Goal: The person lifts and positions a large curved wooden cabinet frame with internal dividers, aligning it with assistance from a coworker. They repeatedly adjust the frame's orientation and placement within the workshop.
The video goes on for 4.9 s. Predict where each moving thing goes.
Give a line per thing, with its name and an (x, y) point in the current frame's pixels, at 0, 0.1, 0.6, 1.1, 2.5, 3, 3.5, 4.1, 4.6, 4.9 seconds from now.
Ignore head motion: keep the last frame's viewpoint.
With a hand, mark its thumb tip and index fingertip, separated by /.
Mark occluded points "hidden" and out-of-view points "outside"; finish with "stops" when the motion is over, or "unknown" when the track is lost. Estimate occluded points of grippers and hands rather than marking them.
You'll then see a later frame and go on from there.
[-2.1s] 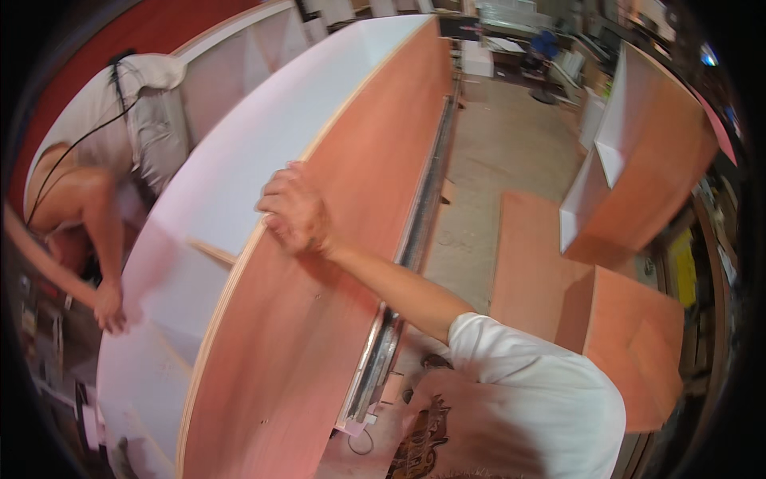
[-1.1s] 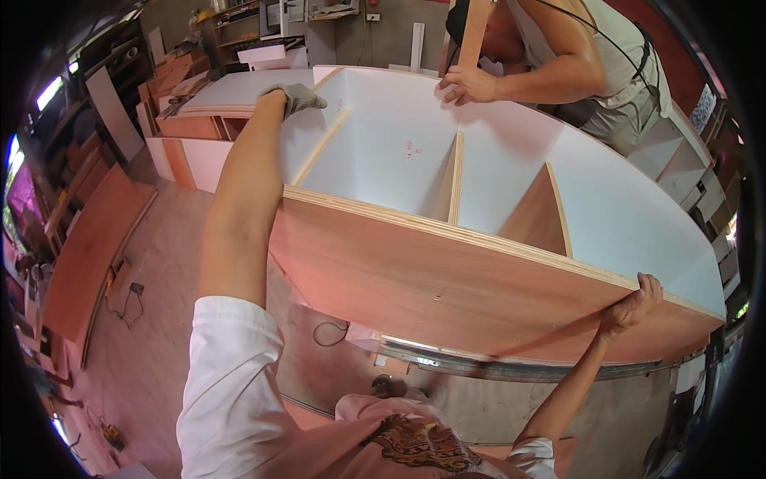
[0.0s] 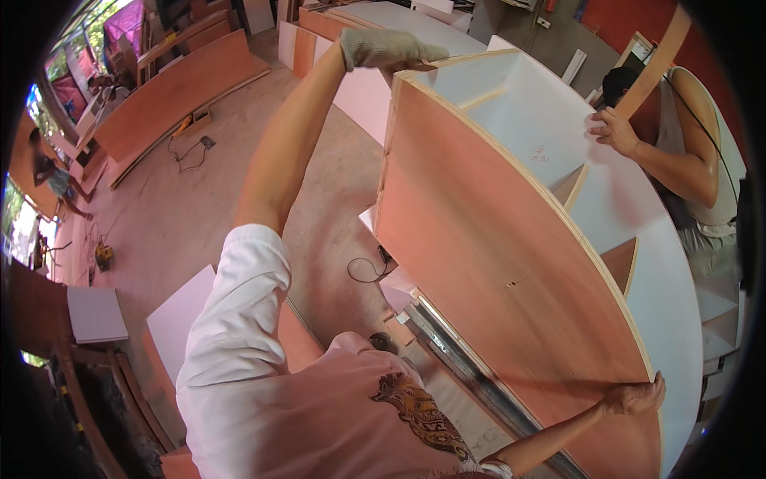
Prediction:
large plywood cabinet frame with white interior: (557, 234) (556, 231) (568, 237) (569, 248) (554, 226) (558, 225) (567, 228) (596, 290) (594, 282) (592, 282)
left hand: (444, 58)/(436, 66) (441, 76)/(432, 73) (487, 80)/(473, 63) (478, 78)/(469, 64) (504, 88)/(496, 79) (504, 91)/(496, 84) (505, 97)/(497, 90) (463, 76)/(452, 65) stops

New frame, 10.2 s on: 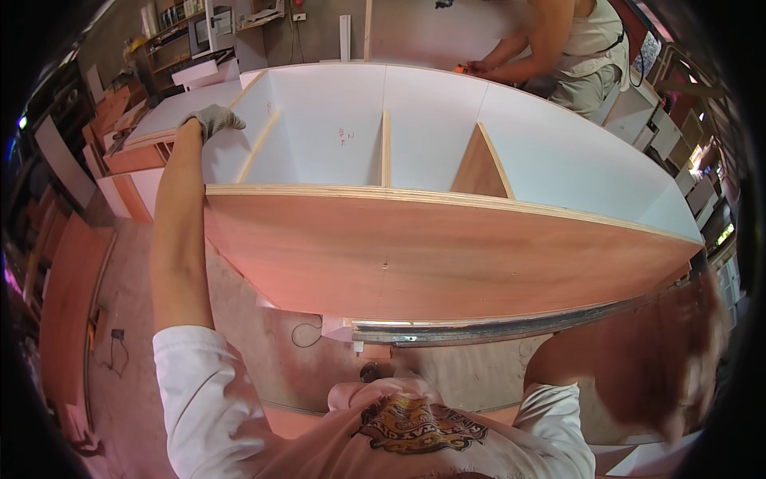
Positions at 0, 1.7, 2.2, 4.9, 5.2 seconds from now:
large plywood cabinet frame with white interior: (440, 198) (447, 252) (441, 261) hidden (438, 286)
brown plywood divider panel: (481, 168) (481, 168) (493, 180) (497, 183) (497, 184)
left hand: (241, 128)/(232, 122) (206, 152)/(191, 149) (200, 154)/(188, 154) unknown
right hand: (674, 435)/(689, 401) (510, 159)/(518, 156) (488, 158)/(487, 159) (479, 145)/(473, 150) (479, 145)/(472, 150)

